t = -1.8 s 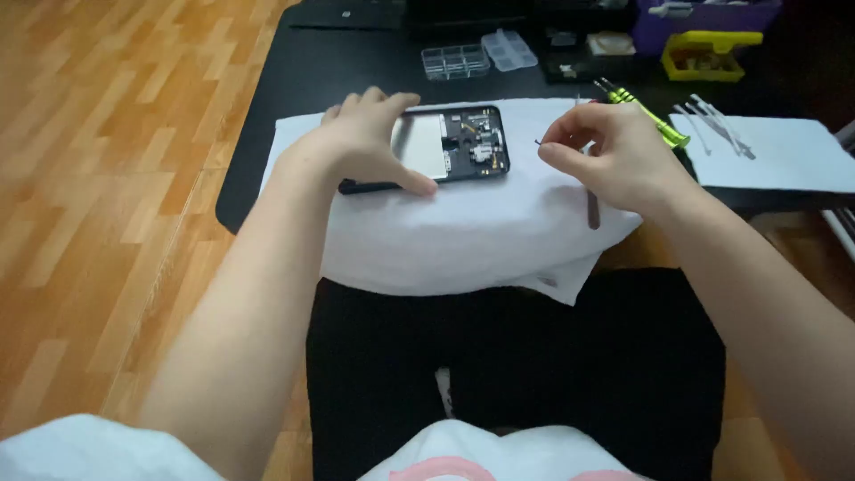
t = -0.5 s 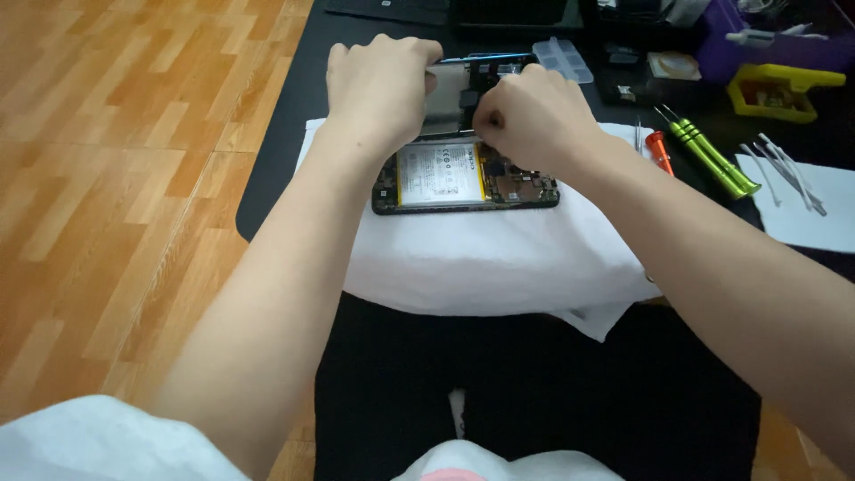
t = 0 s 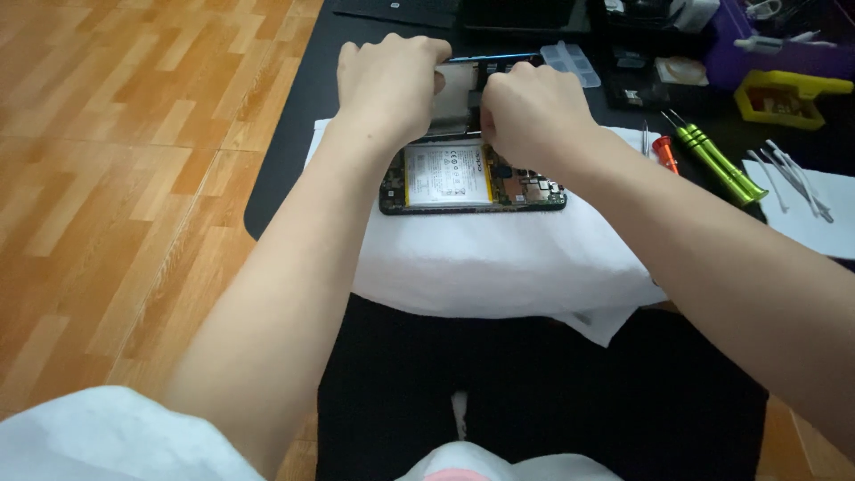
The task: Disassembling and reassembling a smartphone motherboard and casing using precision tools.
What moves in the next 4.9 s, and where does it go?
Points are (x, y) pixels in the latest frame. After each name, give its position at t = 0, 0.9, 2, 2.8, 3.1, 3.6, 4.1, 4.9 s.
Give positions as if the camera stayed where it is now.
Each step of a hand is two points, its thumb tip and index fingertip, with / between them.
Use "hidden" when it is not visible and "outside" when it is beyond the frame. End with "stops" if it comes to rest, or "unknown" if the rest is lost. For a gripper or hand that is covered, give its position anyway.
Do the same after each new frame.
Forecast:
blue-edged phone frame casing: (454, 98) (454, 98) (426, 76) (458, 73) (567, 155) (581, 201) stops
left hand: (405, 91)/(435, 89) (398, 89)/(423, 95) (394, 59)/(404, 61) (479, 39)/(445, 68) (573, 125)/(518, 157) (570, 175)/(550, 199) (591, 174)/(574, 200) (568, 173)/(539, 193)
right hand: (494, 125)/(491, 138) (496, 140)/(473, 142) (474, 129)/(476, 132) (497, 115)/(493, 114) (573, 192)/(576, 183) (591, 229)/(575, 229) (600, 230)/(584, 217) (590, 265)/(578, 232)

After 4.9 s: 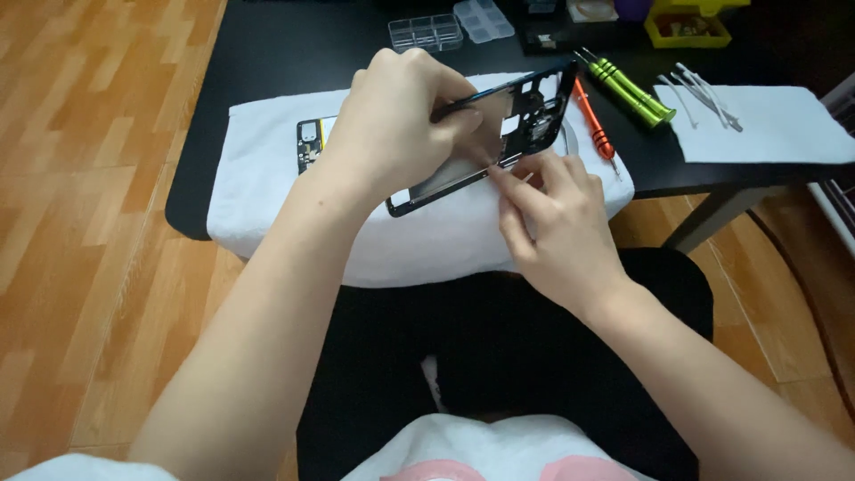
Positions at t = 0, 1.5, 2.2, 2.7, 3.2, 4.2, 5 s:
blue-edged phone frame casing: (482, 136) (475, 133) (467, 129) (440, 102) (437, 102) (465, 135) (466, 136)
left hand: (464, 114)/(437, 137) (457, 112)/(425, 128) (446, 103)/(422, 123) (417, 81)/(426, 98) (412, 85)/(383, 113) (447, 112)/(437, 138) (447, 111)/(414, 129)
right hand: (503, 202)/(490, 173) (496, 194)/(487, 175) (515, 182)/(504, 173) (496, 110)/(490, 122) (515, 112)/(510, 117) (492, 161)/(488, 167) (492, 190)/(477, 172)

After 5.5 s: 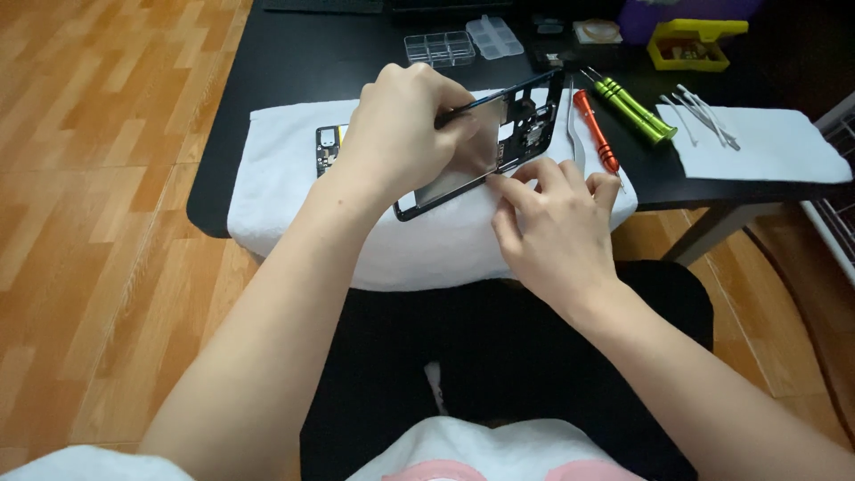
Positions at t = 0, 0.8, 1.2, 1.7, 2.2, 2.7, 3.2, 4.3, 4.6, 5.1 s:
blue-edged phone frame casing: (477, 144) (387, 66) (292, 72) (304, 76) (305, 81) (310, 81) (343, 96) (394, 92) (383, 93) (388, 96)
phone body with screen, battery and motherboard: (330, 147) (330, 147) (392, 149) (422, 166) (426, 168) (438, 116) (439, 134) (386, 145) (385, 147) (384, 141)
left hand: (461, 118)/(431, 138) (359, 39)/(341, 62) (275, 42)/(220, 68) (264, 52)/(247, 75) (288, 47)/(229, 74) (284, 61)/(256, 81) (321, 75)/(296, 92) (387, 98)/(365, 107) (401, 126)/(381, 111) (368, 137)/(351, 151)
right hand: (501, 203)/(488, 185) (458, 187)/(462, 101) (450, 182)/(419, 84) (492, 226)/(455, 115) (496, 224)/(462, 124) (521, 105)/(508, 95) (524, 87)/(507, 73) (469, 99)/(452, 86) (463, 96)/(452, 87) (456, 93)/(462, 45)

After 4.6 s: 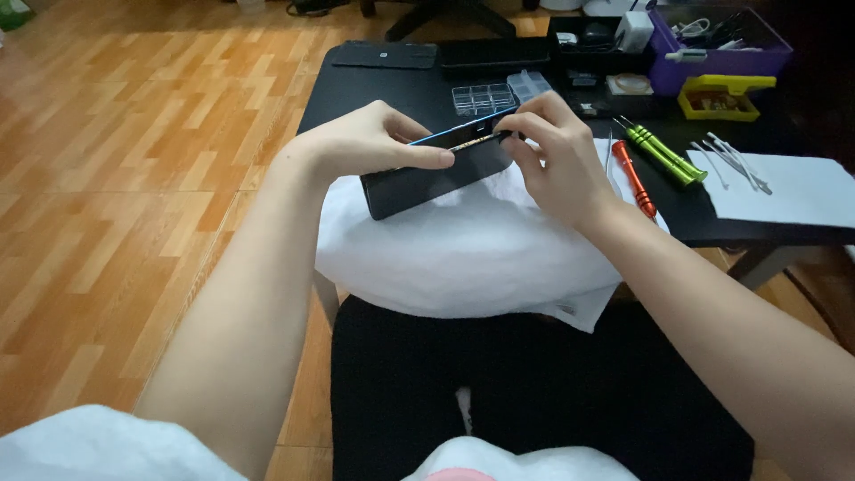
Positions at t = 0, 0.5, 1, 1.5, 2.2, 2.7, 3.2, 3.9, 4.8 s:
blue-edged phone frame casing: (441, 135) (443, 137) (436, 143) (435, 137) (436, 136) (439, 117) (452, 101) (455, 95) (473, 171)
phone body with screen, battery and motherboard: (441, 179) (441, 173) (440, 169) (439, 165) (439, 164) (442, 145) (453, 129) (454, 112) (474, 165)
left hand: (456, 162)/(436, 150) (425, 170)/(410, 181) (395, 183)/(399, 169) (379, 169)/(378, 150) (387, 199)/(377, 165) (380, 179)/(362, 149) (383, 153)/(369, 139) (384, 118)/(378, 116) (408, 175)/(408, 164)
right hand: (507, 138)/(498, 131) (501, 136)/(508, 97) (506, 135)/(492, 114) (507, 126)/(493, 107) (501, 146)/(494, 107) (518, 148)/(509, 122) (529, 138)/(519, 118) (523, 162)/(520, 132) (561, 150)/(544, 149)

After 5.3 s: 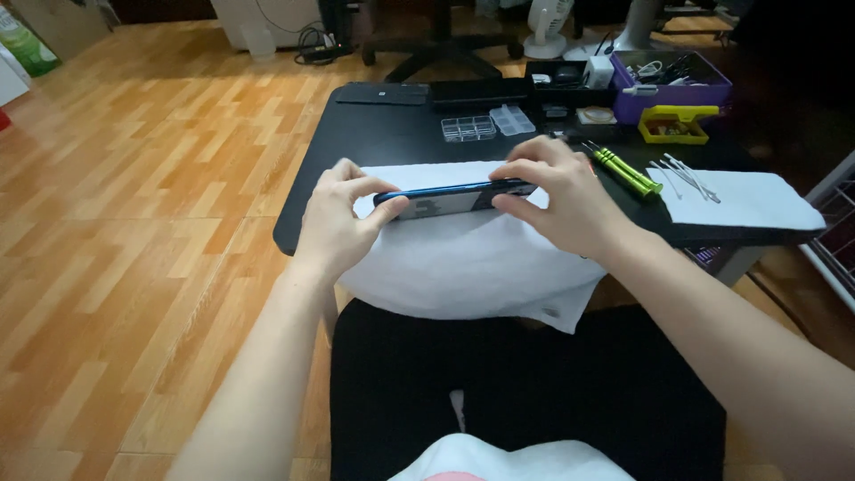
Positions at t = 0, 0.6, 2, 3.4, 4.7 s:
blue-edged phone frame casing: (454, 199) (462, 200) (437, 202) (407, 187) (463, 162)
phone body with screen, battery and motherboard: (454, 191) (462, 195) (437, 196) (407, 187) (463, 162)
left hand: (403, 197)/(398, 195) (443, 197)/(443, 189) (384, 192)/(386, 188) (515, 164)/(518, 165) (456, 141)/(451, 125)
right hand: (498, 201)/(493, 179) (492, 187)/(490, 194) (467, 193)/(458, 188) (528, 167)/(526, 164) (511, 131)/(505, 120)

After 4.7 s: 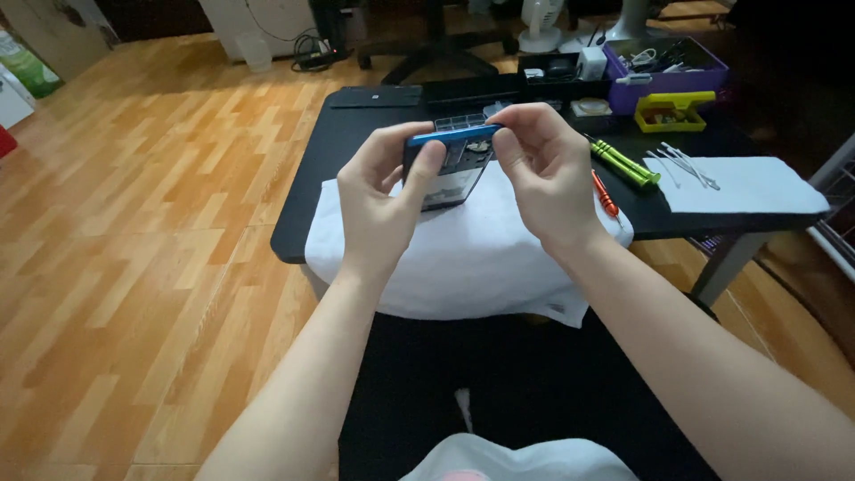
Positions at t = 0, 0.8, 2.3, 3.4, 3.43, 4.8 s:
blue-edged phone frame casing: (450, 163) (425, 140) (460, 199) (494, 195) (493, 194) (455, 191)
phone body with screen, battery and motherboard: (450, 163) (425, 140) (460, 199) (494, 195) (493, 194) (455, 191)
left hand: (440, 143)/(435, 127) (350, 108)/(363, 112) (389, 183)/(395, 187) (500, 159)/(502, 169) (496, 161)/(496, 173) (381, 172)/(395, 178)
right hand: (497, 129)/(490, 118) (456, 114)/(444, 111) (526, 169)/(526, 173) (523, 164)/(522, 175) (523, 165)/(522, 175) (533, 158)/(518, 161)

